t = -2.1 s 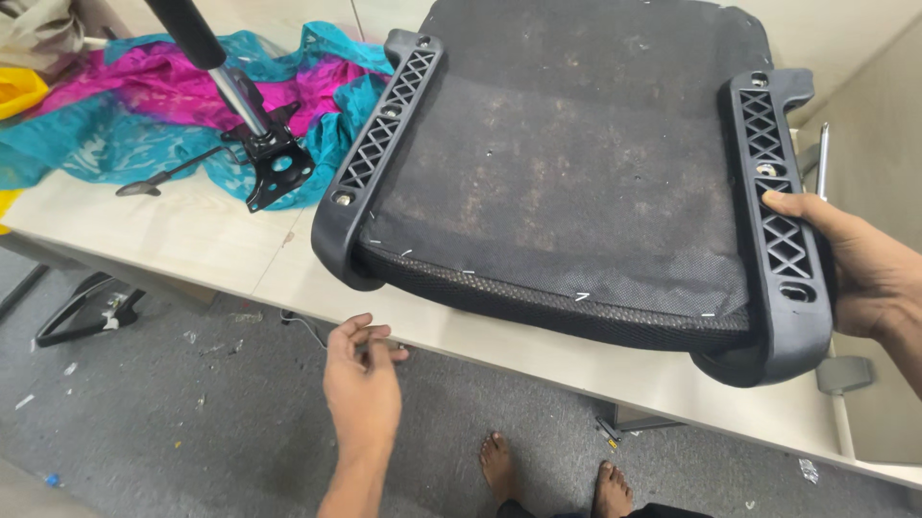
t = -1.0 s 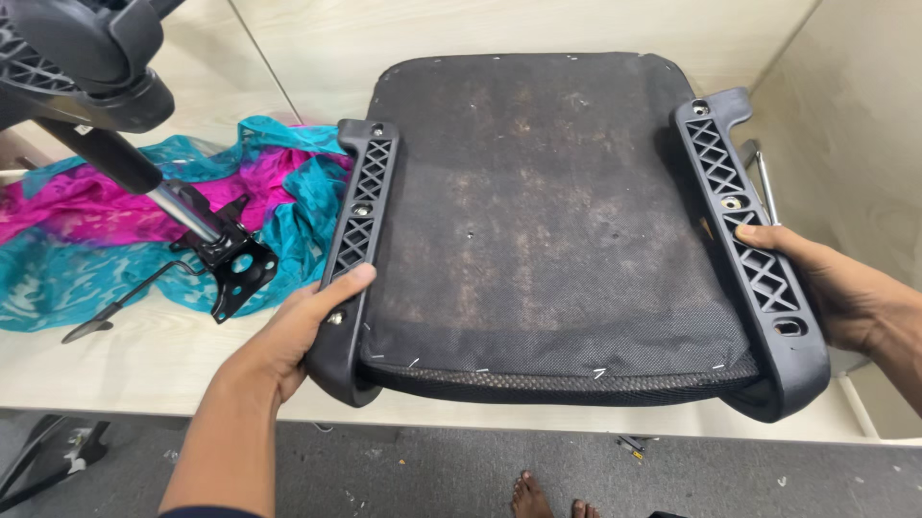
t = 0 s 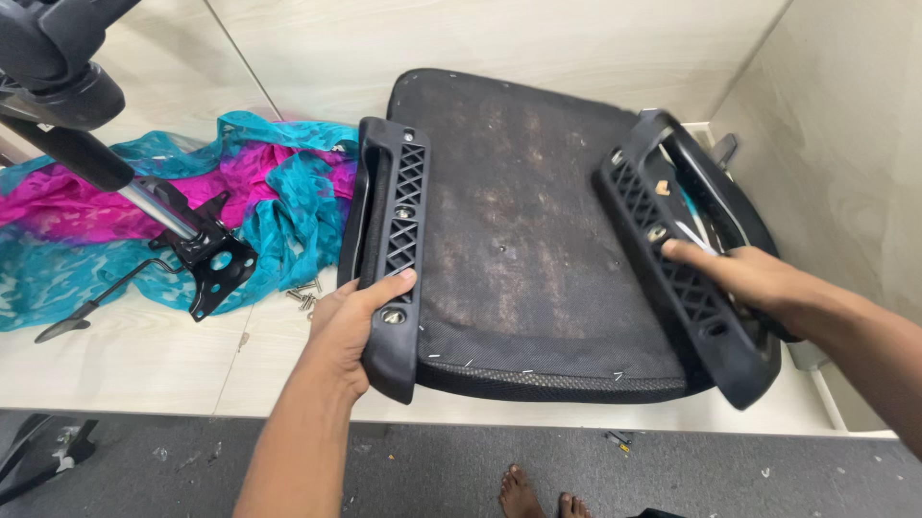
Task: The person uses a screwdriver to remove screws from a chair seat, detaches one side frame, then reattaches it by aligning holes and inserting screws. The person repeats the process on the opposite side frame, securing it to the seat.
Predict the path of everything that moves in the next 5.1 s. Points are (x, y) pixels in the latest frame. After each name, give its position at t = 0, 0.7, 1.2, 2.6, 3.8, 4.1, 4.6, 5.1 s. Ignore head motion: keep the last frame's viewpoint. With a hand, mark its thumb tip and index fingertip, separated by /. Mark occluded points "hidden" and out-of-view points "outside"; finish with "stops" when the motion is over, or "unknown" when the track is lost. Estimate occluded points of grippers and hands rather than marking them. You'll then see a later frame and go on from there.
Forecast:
black chair seat with attached armrest: (526, 237) (518, 235) (520, 188) stops
black plastic lattice armrest frame: (684, 259) (679, 256) (686, 234) stops
black-handled screwdriver: (706, 245) (697, 229) (637, 230) (406, 257) (411, 255) (414, 254) (421, 252) (421, 249)
bunch of silver screws: (304, 298) (304, 298) (304, 298) (325, 296) (292, 308) (291, 309) (305, 299) (311, 287)
left hand: (407, 279)/(405, 279) (344, 266)/(370, 279) (346, 294)/(350, 288) (346, 311)/(326, 297) (298, 307)/(309, 301) (300, 304)/(302, 307) (308, 304)/(304, 304) (311, 283)/(318, 293)
right hand: (670, 257)/(693, 301) (666, 237)/(700, 279) (617, 254)/(657, 248) (392, 266)/(423, 264) (399, 261)/(425, 259) stops

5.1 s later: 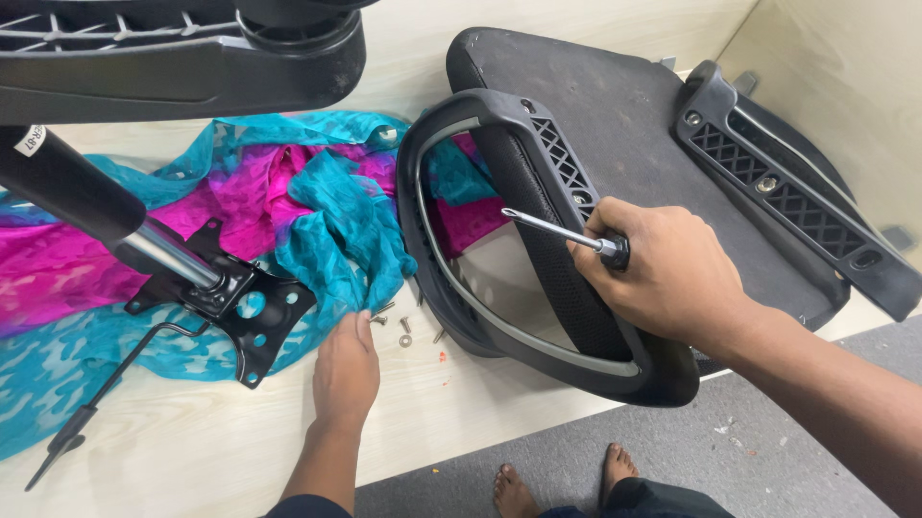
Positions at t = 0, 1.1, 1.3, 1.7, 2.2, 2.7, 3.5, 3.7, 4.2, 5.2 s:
black-handled screwdriver: (591, 242) (592, 247) (593, 245) (604, 242) (611, 239) (616, 239) (814, 235) (866, 241) (898, 240) (872, 230)
bunch of silver screws: (369, 317) (382, 321) (382, 321) (398, 313) (442, 290) (492, 258) (795, 172) (859, 169) (896, 197) (871, 199)
left hand: (364, 312)/(365, 323) (386, 329)/(379, 317) (385, 326)/(377, 319) (403, 317)/(397, 315) (441, 295)/(436, 293) (487, 263)/(490, 285) (785, 184)/(748, 199) (836, 177)/(799, 191) (874, 212)/(837, 220) (866, 216)/(831, 209)
right hand: (573, 253)/(596, 254) (576, 257)/(595, 253) (577, 256)/(594, 251) (584, 252)/(599, 249) (593, 251)/(609, 252) (600, 260)/(621, 267) (778, 200)/(721, 245) (827, 184)/(769, 229) (852, 196)/(857, 218) (832, 189)/(822, 202)

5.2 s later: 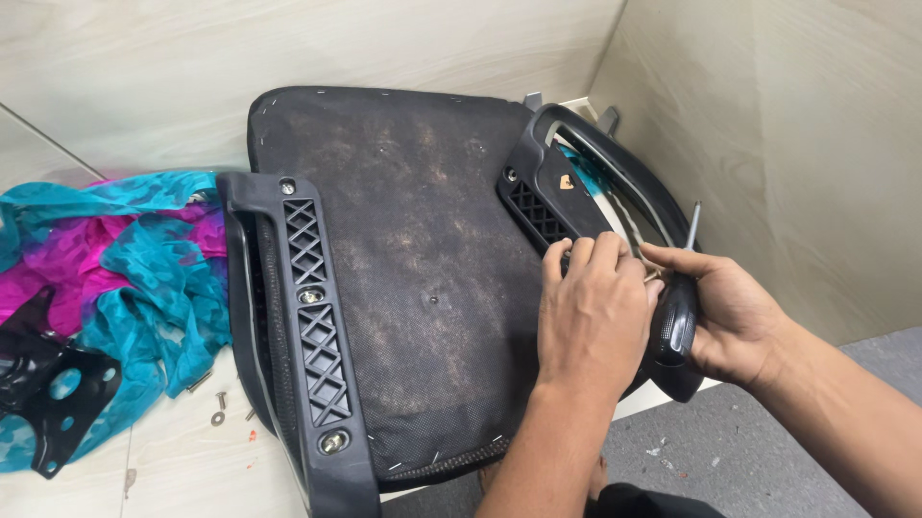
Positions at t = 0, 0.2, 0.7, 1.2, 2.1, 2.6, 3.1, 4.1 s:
black chair seat with attached armrest: (432, 273) (432, 273) (432, 273) (432, 273) (432, 273) (436, 259) (441, 258) (447, 250)
black plastic lattice armrest frame: (576, 216) (576, 216) (576, 216) (576, 216) (576, 216) (576, 216) (615, 244) (641, 247)
black-handled screwdriver: (681, 291) (700, 287) (767, 292) (762, 287) (694, 228) (673, 233) (655, 239) (680, 237)
bunch of silver screws: (648, 270) (660, 274) (732, 296) hidden hidden hidden hidden hidden
left hand: (661, 282)/(635, 271) (683, 291)/(664, 257) (667, 292)/(651, 269) (629, 330)/(634, 315) (632, 366)/(653, 360) (642, 347)/(625, 356) (639, 347)/(618, 349) (646, 344)/(607, 349)
right hand: (648, 243)/(635, 259) (670, 253)/(645, 264) (721, 275)/(684, 275) (719, 276)/(693, 282) (653, 236)/(667, 252) (631, 236)/(652, 234) (621, 239)/(628, 240) (647, 240)/(659, 240)

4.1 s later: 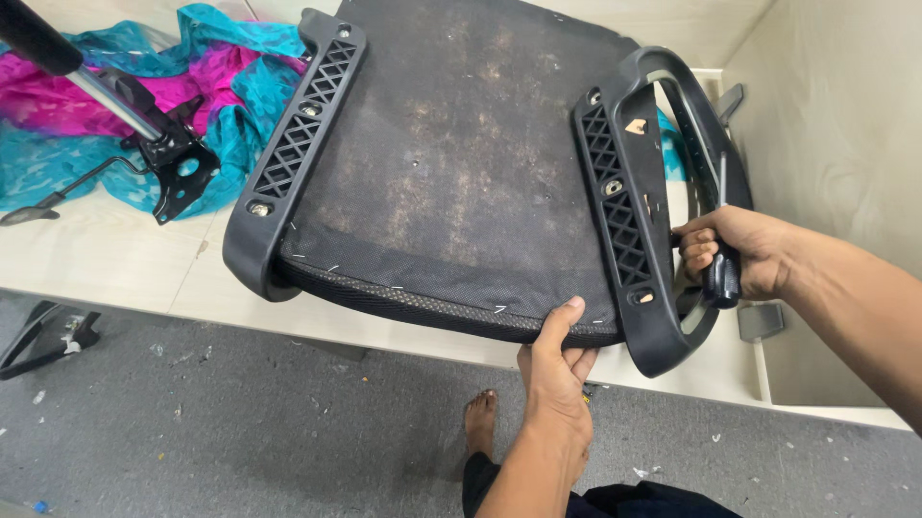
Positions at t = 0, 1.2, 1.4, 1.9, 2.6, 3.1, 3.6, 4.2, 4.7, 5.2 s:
black chair seat with attached armrest: (454, 165) (464, 149) (469, 154) (462, 147) (458, 156) (450, 159) (446, 163) (450, 161) (442, 168) (444, 172)
black plastic lattice armrest frame: (634, 213) (695, 179) (683, 196) (677, 191) (666, 188) (647, 192) (647, 198) (647, 197) (631, 207) (634, 209)
black-handled screwdriver: (722, 237) (740, 204) (736, 211) (729, 208) (722, 212) (716, 220) (710, 233) stops
left hand: (575, 303)/(564, 314) (560, 269)/(570, 256) (558, 271)/(569, 255) (613, 287)/(564, 278) (705, 318)/(663, 333) (661, 314)/(581, 326) (622, 284)/(576, 285) (643, 289)/(607, 276) (636, 281)/(592, 284) (636, 280)/(610, 283)
right hand: (683, 231)/(693, 232) (700, 190)/(727, 200) (694, 198)/(722, 207) (691, 200)/(716, 208) (683, 202)/(711, 210) (676, 212)/(696, 216) (670, 220)/(691, 227) (667, 219)/(683, 226) stops

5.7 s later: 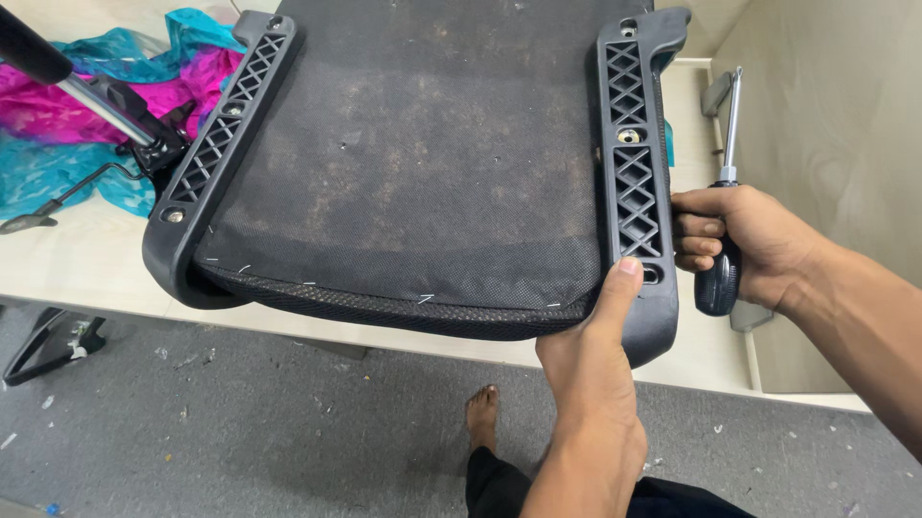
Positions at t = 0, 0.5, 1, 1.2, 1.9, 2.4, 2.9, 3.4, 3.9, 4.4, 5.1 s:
black chair seat with attached armrest: (421, 161) (426, 156) (420, 152) (420, 152) (412, 156) (419, 153) (416, 152) (413, 150) (413, 151) (419, 150) (430, 140)
black plastic lattice armrest frame: (635, 184) (639, 179) (624, 188) (623, 186) (623, 216) (629, 211) (628, 212) (617, 192) (616, 193) (623, 191) (646, 181)
black-handled screwdriver: (725, 201) (719, 194) (708, 201) (721, 199) (625, 132) (540, 154) (581, 108) (723, 151) (674, 184) (693, 145) (723, 130)
bunch of silver screws: hidden hidden hidden hidden (582, 164) (510, 177) (578, 136) stops
left hand: (632, 257)/(615, 262) (634, 257)/(639, 264) (613, 258)/(607, 272) (611, 263)/(602, 262) (614, 264)/(590, 287) (615, 265)/(597, 274) (616, 264)/(606, 282) (604, 261)/(600, 272) (608, 265)/(598, 277) (604, 262)/(593, 264) (593, 284)/(569, 365)
right hand: (674, 196)/(691, 211) (673, 150)/(681, 208) (654, 164)/(665, 219) (669, 171)/(664, 214) (552, 134)/(554, 169) (501, 189)/(483, 168) (518, 121)/(500, 112) (681, 106)/(684, 153) (653, 114)/(616, 165) (634, 134)/(618, 161) (655, 122)/(643, 155)

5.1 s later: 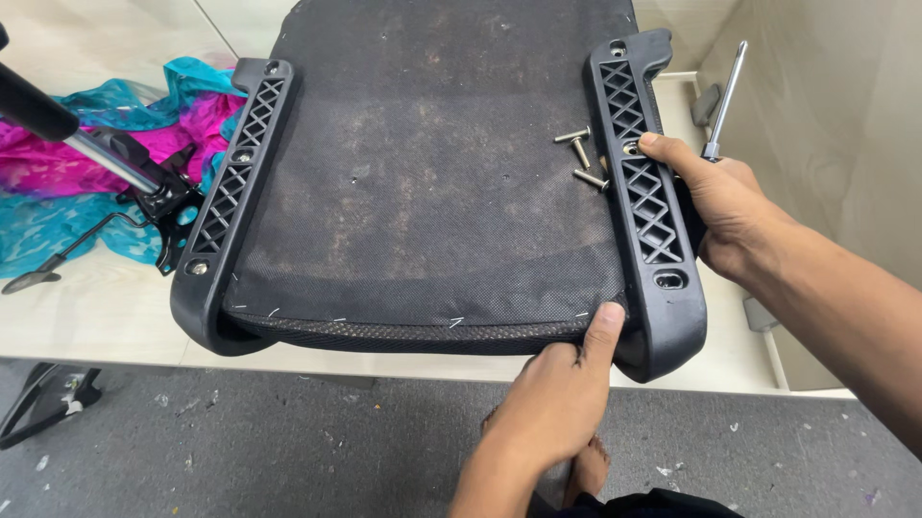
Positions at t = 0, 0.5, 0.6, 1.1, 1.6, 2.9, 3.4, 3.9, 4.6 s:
black chair seat with attached armrest: (432, 176) (430, 176) (432, 173) (417, 175) (412, 186) (400, 185) (409, 181) (408, 182) (412, 172)
black plastic lattice armrest frame: (645, 201) (641, 199) (641, 199) (644, 206) (624, 166) (631, 208) (635, 209) (633, 208) (630, 196)
black-handled screwdriver: (713, 148) (709, 149) (710, 152) (707, 149) (711, 149) (693, 139) (701, 137) stops
left hand: (606, 306)/(585, 384) (660, 327)/(617, 382) (671, 321)/(626, 357) (627, 221)/(615, 194) (730, 321)/(621, 163) (620, 215)/(579, 164) (579, 194)/(587, 157) (591, 183)/(590, 171) (653, 257)/(656, 244)
right hand: (648, 145)/(637, 174) (647, 143)/(636, 172) (647, 144)/(638, 176) (646, 143)/(635, 177) (653, 144)/(643, 197) (628, 151)/(628, 176) (633, 146)/(631, 178) stops

